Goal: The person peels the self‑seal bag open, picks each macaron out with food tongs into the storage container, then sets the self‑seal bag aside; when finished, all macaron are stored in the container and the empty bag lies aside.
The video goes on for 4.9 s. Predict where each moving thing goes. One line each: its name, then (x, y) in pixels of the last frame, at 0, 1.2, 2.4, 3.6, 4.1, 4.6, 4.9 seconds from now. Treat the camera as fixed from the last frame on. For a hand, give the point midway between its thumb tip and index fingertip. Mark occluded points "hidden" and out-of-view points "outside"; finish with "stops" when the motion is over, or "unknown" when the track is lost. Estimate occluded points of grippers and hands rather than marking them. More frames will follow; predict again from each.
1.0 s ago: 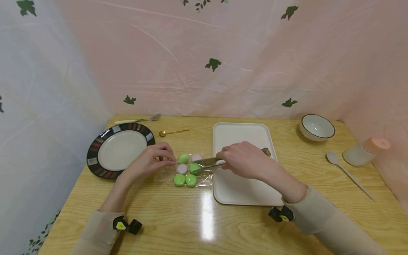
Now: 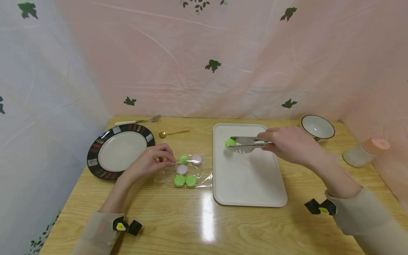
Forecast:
metal food tongs: (263, 142) (257, 133) (257, 133) (244, 155) (230, 156) (228, 154) (226, 154)
right hand: (261, 148) (256, 138) (256, 138) (242, 158) (230, 163) (226, 160) (225, 160)

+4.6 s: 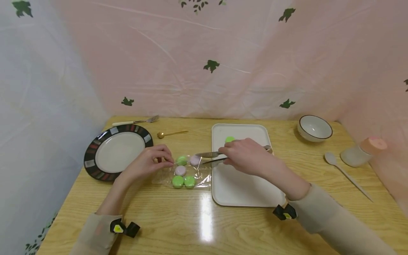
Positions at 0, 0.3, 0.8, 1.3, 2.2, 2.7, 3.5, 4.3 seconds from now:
metal food tongs: (226, 154) (225, 155) (224, 155) (223, 155) (223, 155) (223, 155) (240, 149) (282, 139)
pink macaron: (194, 161) (194, 161) (194, 161) (194, 161) (195, 160) (195, 161) (210, 155) (249, 141)
right hand: (224, 161) (223, 161) (223, 160) (223, 161) (222, 161) (222, 161) (241, 157) (278, 145)

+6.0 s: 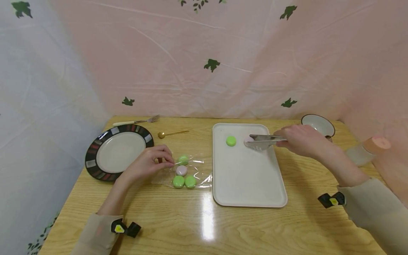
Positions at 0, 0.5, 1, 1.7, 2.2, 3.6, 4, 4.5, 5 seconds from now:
metal food tongs: (281, 138) (281, 138) (281, 138) (281, 138) (283, 138) (234, 161) (229, 159) (238, 151) (231, 159)
right hand: (277, 145) (277, 145) (277, 145) (277, 145) (278, 145) (231, 166) (228, 164) (237, 158) (231, 166)

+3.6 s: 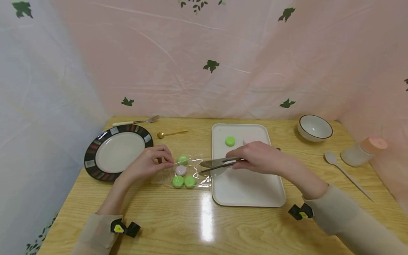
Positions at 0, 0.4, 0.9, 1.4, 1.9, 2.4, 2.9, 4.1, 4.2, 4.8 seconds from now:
metal food tongs: (233, 161) (228, 159) (237, 151) (230, 159) (222, 162) (222, 164) (221, 166) stops
right hand: (230, 165) (227, 163) (236, 158) (230, 166) (223, 167) (221, 169) (218, 171) stops

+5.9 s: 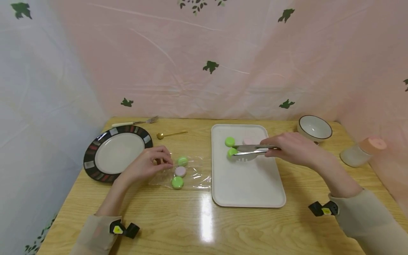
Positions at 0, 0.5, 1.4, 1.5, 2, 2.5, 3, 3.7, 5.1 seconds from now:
metal food tongs: (266, 149) (264, 149) (263, 150) (263, 150) (263, 150) (263, 150) (263, 150) (266, 150) (217, 163)
right hand: (264, 154) (262, 155) (260, 156) (260, 156) (260, 156) (259, 156) (259, 156) (260, 155) (215, 167)

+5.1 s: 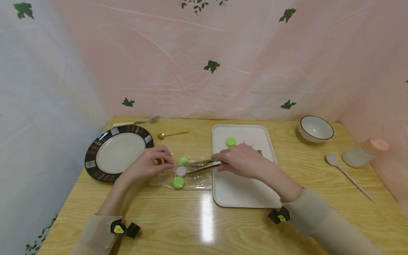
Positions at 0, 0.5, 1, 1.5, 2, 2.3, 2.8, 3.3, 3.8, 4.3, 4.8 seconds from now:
metal food tongs: (218, 163) (213, 164) (212, 164) (213, 163) (214, 162) (213, 163) (212, 164) (215, 164) (219, 163) (251, 154) (288, 154)
pink macaron: (182, 171) (182, 171) (182, 171) (182, 171) (183, 171) (182, 171) (182, 171) (184, 172) (187, 171) (216, 157) (250, 152)
right hand: (216, 167) (212, 168) (212, 168) (212, 168) (212, 167) (212, 168) (211, 169) (213, 169) (217, 168) (249, 159) (285, 158)

